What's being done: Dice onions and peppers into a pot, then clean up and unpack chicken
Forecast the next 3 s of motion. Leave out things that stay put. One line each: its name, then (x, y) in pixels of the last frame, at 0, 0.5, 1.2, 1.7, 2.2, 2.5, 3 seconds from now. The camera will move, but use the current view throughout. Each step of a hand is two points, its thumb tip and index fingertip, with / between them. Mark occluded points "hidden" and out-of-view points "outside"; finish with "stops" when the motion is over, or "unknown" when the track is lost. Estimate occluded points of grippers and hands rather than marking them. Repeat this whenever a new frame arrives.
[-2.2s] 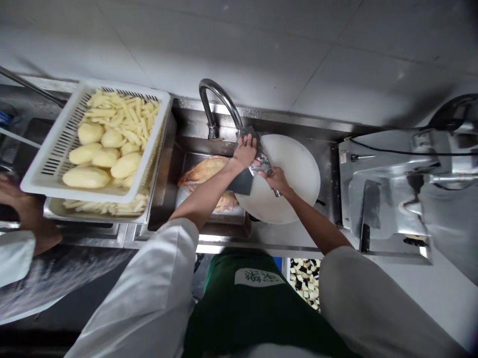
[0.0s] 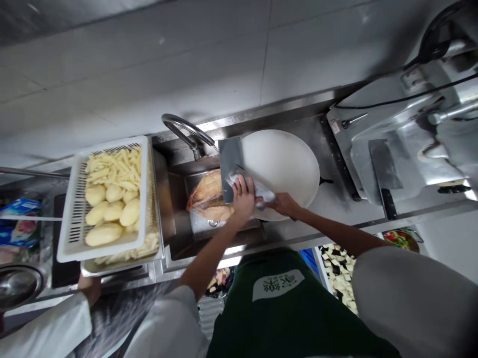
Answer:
steel cleaver: (257, 192) (255, 191) (242, 165) (242, 158) (244, 154) (254, 189) (254, 197)
left hand: (256, 189)/(246, 173) (253, 189)/(244, 171) (244, 170)/(237, 152) (245, 165)/(238, 144) (247, 163)/(240, 142) (255, 193)/(247, 174) (255, 202)/(248, 182)
right hand: (261, 200)/(267, 200) (258, 198)/(265, 199) (247, 178)/(252, 180) (247, 170)/(252, 174) (248, 169)/(253, 172) (260, 200)/(266, 199) (261, 208)/(265, 208)

